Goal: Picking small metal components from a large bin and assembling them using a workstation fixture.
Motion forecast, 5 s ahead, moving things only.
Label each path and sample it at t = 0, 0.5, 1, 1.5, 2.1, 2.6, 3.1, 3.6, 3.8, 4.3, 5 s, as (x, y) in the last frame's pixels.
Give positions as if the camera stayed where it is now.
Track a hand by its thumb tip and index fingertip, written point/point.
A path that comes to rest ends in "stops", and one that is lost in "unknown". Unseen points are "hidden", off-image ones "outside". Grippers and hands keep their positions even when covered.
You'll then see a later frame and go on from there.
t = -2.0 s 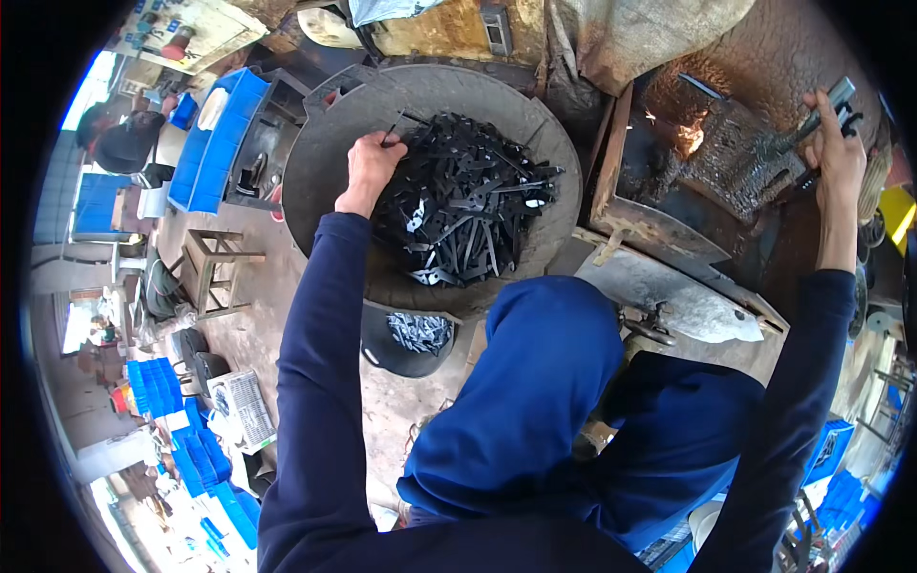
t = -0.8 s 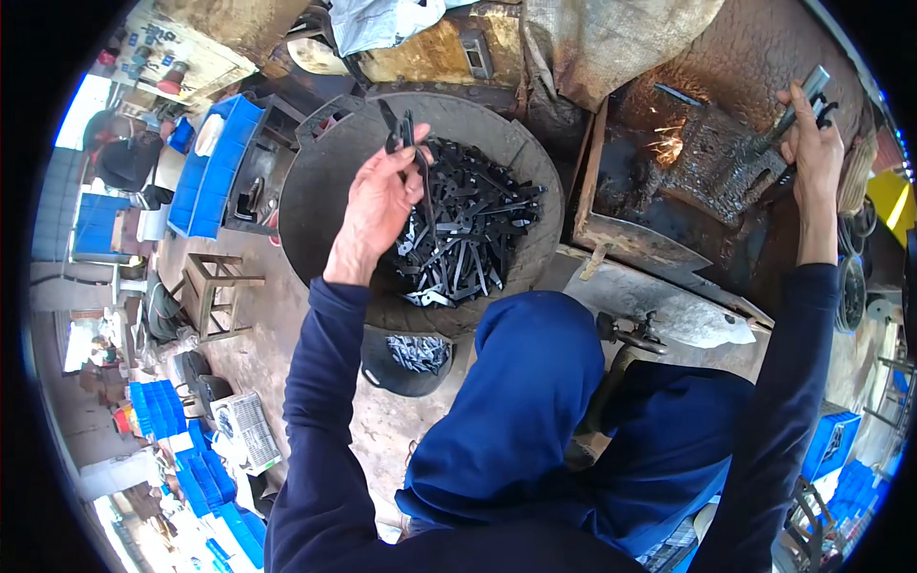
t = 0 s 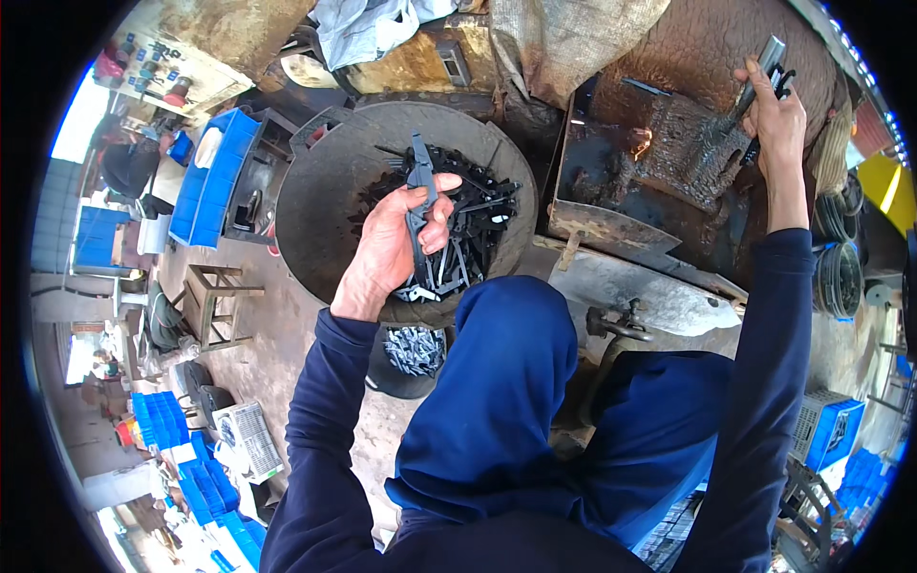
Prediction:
hinged fixture with steel lever handle: (728, 120) (729, 122) (729, 119) (765, 63) (765, 76) (759, 90) (755, 95) (775, 75) (738, 176) (694, 281) (711, 288)
small bunch of flat black metal blades: (421, 189) (447, 265) (491, 168) (770, 90) (738, 120) (752, 124) (752, 119) (754, 105) (728, 95) (692, 110) (672, 128)
stack of black metal blades with bright tips: (779, 85) (780, 83) (780, 83) (783, 83) (787, 83) (790, 86) (790, 86) (802, 127) (806, 147) (696, 328) (772, 260)
left hand: (422, 193)/(455, 181) (453, 248)/(465, 249) (484, 196)/(491, 214) (764, 122)/(749, 124) (727, 142)/(713, 140) (741, 143)/(727, 145) (744, 141)/(732, 142) (745, 130)/(735, 118) (724, 118)/(717, 104) (696, 131)/(681, 133) (670, 147)/(662, 143)
right hand: (750, 66)/(745, 67) (751, 61)/(744, 64) (753, 59)/(741, 66) (759, 65)/(751, 61) (759, 63)/(752, 66) (761, 67)/(751, 72) (760, 68)/(755, 72) (764, 73)/(757, 74) (769, 124)/(759, 123) (682, 342)/(684, 313) (774, 214)/(762, 207)

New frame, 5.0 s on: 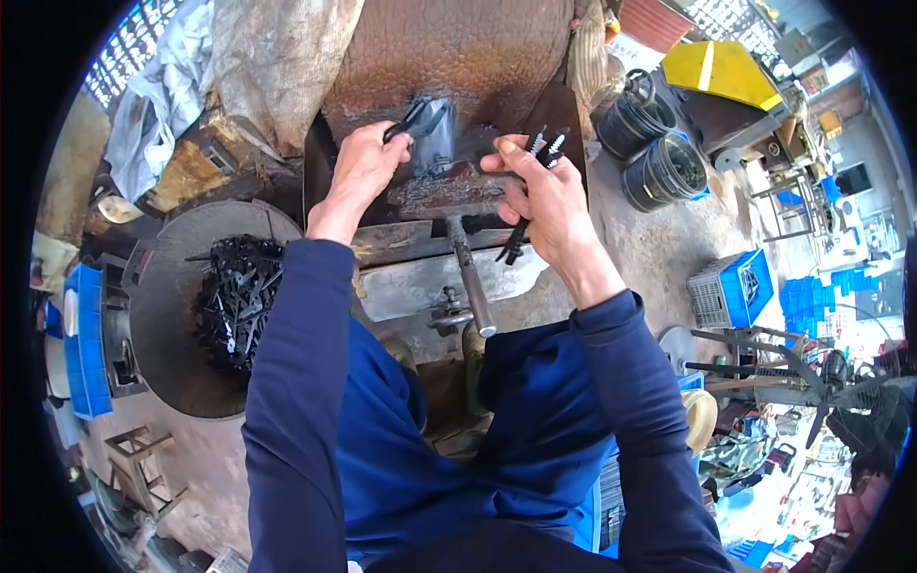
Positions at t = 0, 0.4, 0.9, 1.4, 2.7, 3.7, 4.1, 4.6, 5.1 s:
hinged fixture with steel lever handle: (461, 246) (461, 246) (461, 246) (461, 246) (474, 235) (458, 65) (443, 90) (450, 80) (453, 83)
small bunch of flat black metal blades: (404, 123) (439, 109) (401, 133) (406, 152) (334, 131) (355, 107) (383, 103) (406, 110) (409, 112)
stack of black metal blades with bright tips: (530, 186) (520, 150) (535, 172) (532, 191) (469, 261) (466, 58) (473, 48) (484, 53) (489, 57)
single flat metal blade: hidden (468, 135) (488, 161) (521, 161) hidden hidden hidden hidden hidden
left hand: (406, 142)/(402, 141) (456, 132)/(460, 146) (395, 155)/(400, 163) (398, 168)/(400, 155) (342, 144)/(345, 151) (363, 119)/(370, 119) (385, 119)/(394, 118) (407, 121)/(407, 122) (407, 124)/(403, 124)
right hand: (508, 146)/(498, 146) (485, 126)/(481, 128) (513, 135)/(507, 141) (551, 131)/(534, 137) (480, 282)/(458, 260) (448, 61)/(468, 56) (442, 44)/(453, 50) (451, 50)/(460, 48) (453, 52)/(462, 46)

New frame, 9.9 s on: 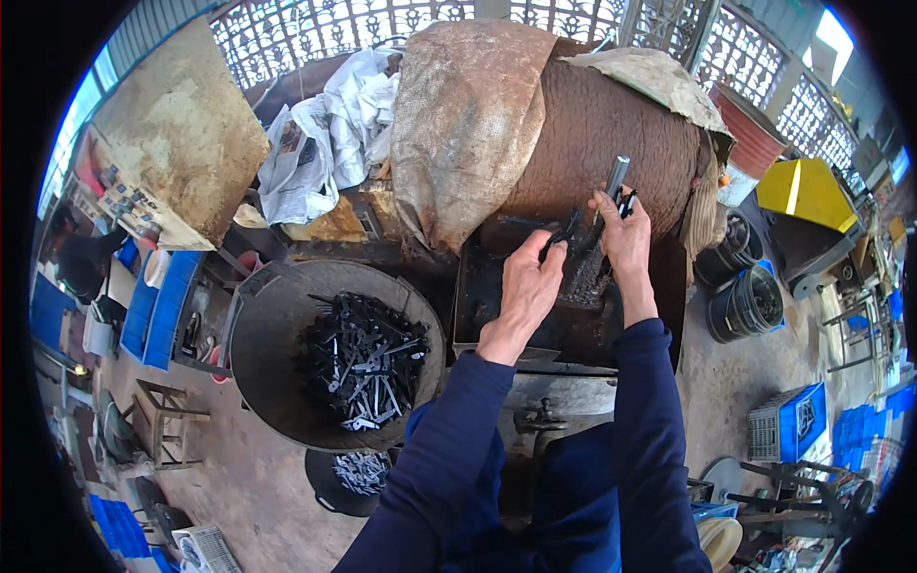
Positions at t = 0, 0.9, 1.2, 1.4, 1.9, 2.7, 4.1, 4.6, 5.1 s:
hinged fixture with steel lever handle: (593, 235) (577, 348) (575, 367) (573, 369) (573, 369) (573, 369) (573, 369) (575, 364) (596, 270)
small bunch of flat black metal blades: (560, 235) (543, 228) (544, 250) (540, 281) (552, 254) (548, 252) (519, 255) (511, 241) (521, 220)
stack of black metal blades with bright tips: (626, 203) (596, 389) (602, 390) (631, 349) (640, 317) (636, 318) (624, 384) (600, 400) (638, 258)
single flat metal blade: hidden hidden hidden hidden hidden (598, 284) (550, 287) hidden hidden
left hand: (563, 244)/(563, 251) (548, 242)/(534, 252) (546, 262)/(534, 266) (530, 292)/(524, 286) (555, 272)/(553, 276) (537, 271)/(540, 280) (518, 266)/(513, 265) (508, 253)/(507, 257) (515, 237)/(517, 242)
right hand: (599, 193)/(605, 187) (583, 402)/(578, 381) (592, 401)/(583, 385) (598, 356)/(598, 350) (632, 284)/(625, 282) (629, 280)/(622, 292) (607, 385)/(606, 371) (585, 411)/(577, 383) (604, 248)/(616, 243)

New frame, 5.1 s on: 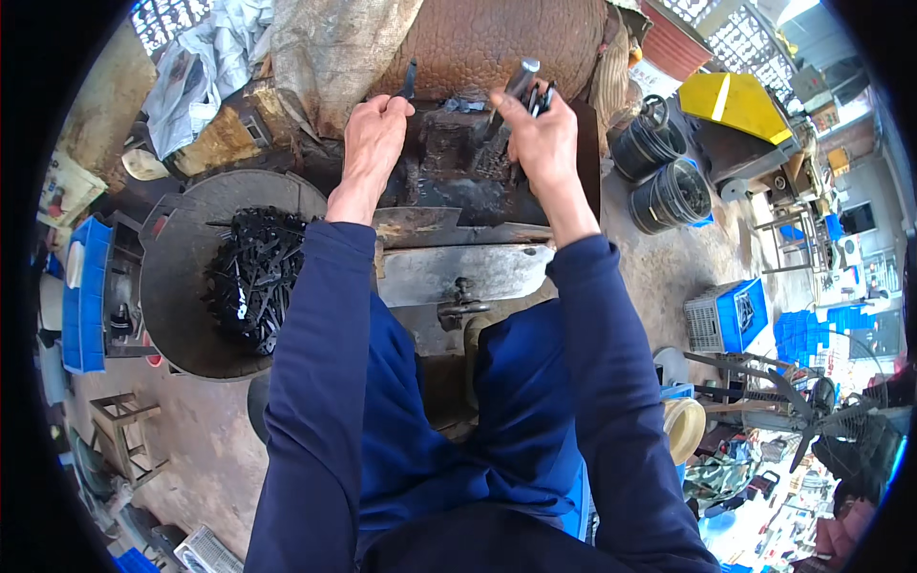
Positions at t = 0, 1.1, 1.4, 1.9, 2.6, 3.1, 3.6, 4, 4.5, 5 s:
hinged fixture with steel lever handle: (494, 129) (484, 98) (484, 99) (483, 100) (482, 100) (483, 101) (482, 101) (481, 102) (480, 100) (500, 57)
stack of black metal blades with bright tips: (537, 106) (519, 70) (517, 71) (517, 71) (518, 71) (518, 72) (518, 73) (516, 77) (513, 83) (505, 109)
left hand: (401, 103)/(405, 110) (399, 104)/(403, 113) (398, 103)/(403, 111) (401, 102)/(405, 112) (403, 101)/(406, 112) (403, 103)/(407, 112) (403, 102)/(408, 111) (403, 102)/(409, 110) (402, 100)/(409, 109) (409, 87)/(418, 96)
right hand: (497, 97)/(512, 94) (486, 51)/(504, 48) (485, 51)/(503, 48) (483, 50)/(500, 50) (486, 48)/(500, 53) (484, 50)/(500, 49) (484, 51)/(497, 51) (485, 51)/(499, 51) (484, 53)/(498, 55) (526, 54)/(521, 58)

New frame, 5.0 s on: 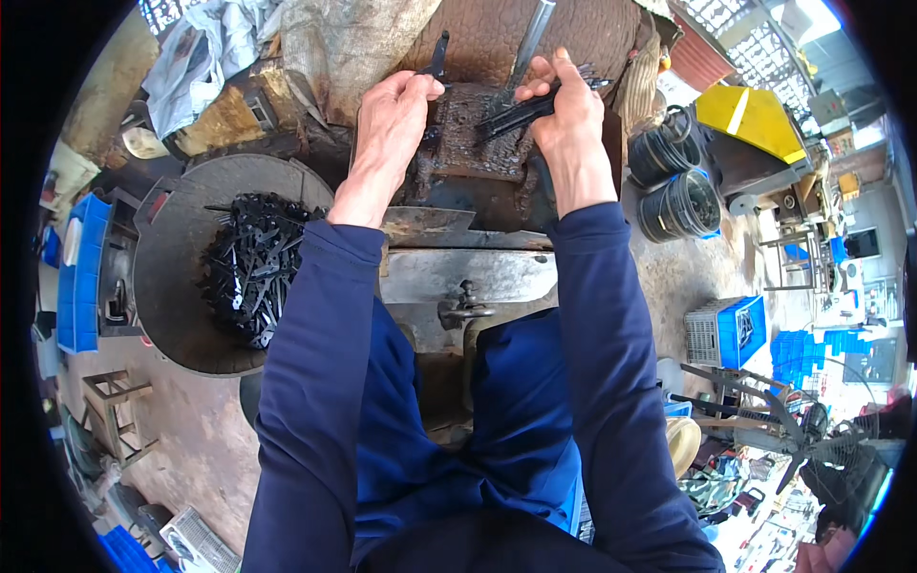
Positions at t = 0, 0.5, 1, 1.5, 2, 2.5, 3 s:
small bunch of flat black metal blades: (436, 64) (417, 68) (448, 66) (485, 92) (452, 58) (447, 56) (427, 41)
stack of black metal blades with bright tips: (533, 109) (509, 108) (543, 118) (521, 118) (502, 124) (502, 120) (621, 148)
left hand: (433, 77)/(441, 87) (417, 64)/(439, 69) (446, 58)/(466, 71) (518, 104)/(516, 99) (487, 82)/(478, 90) (481, 64)/(471, 68) (439, 52)/(453, 62)
right hand: (561, 53)/(555, 57) (556, 50)/(541, 56) (556, 67)/(550, 79) (487, 152)/(487, 135) (504, 156)/(496, 155) (515, 148)/(505, 167) (640, 194)/(620, 208)

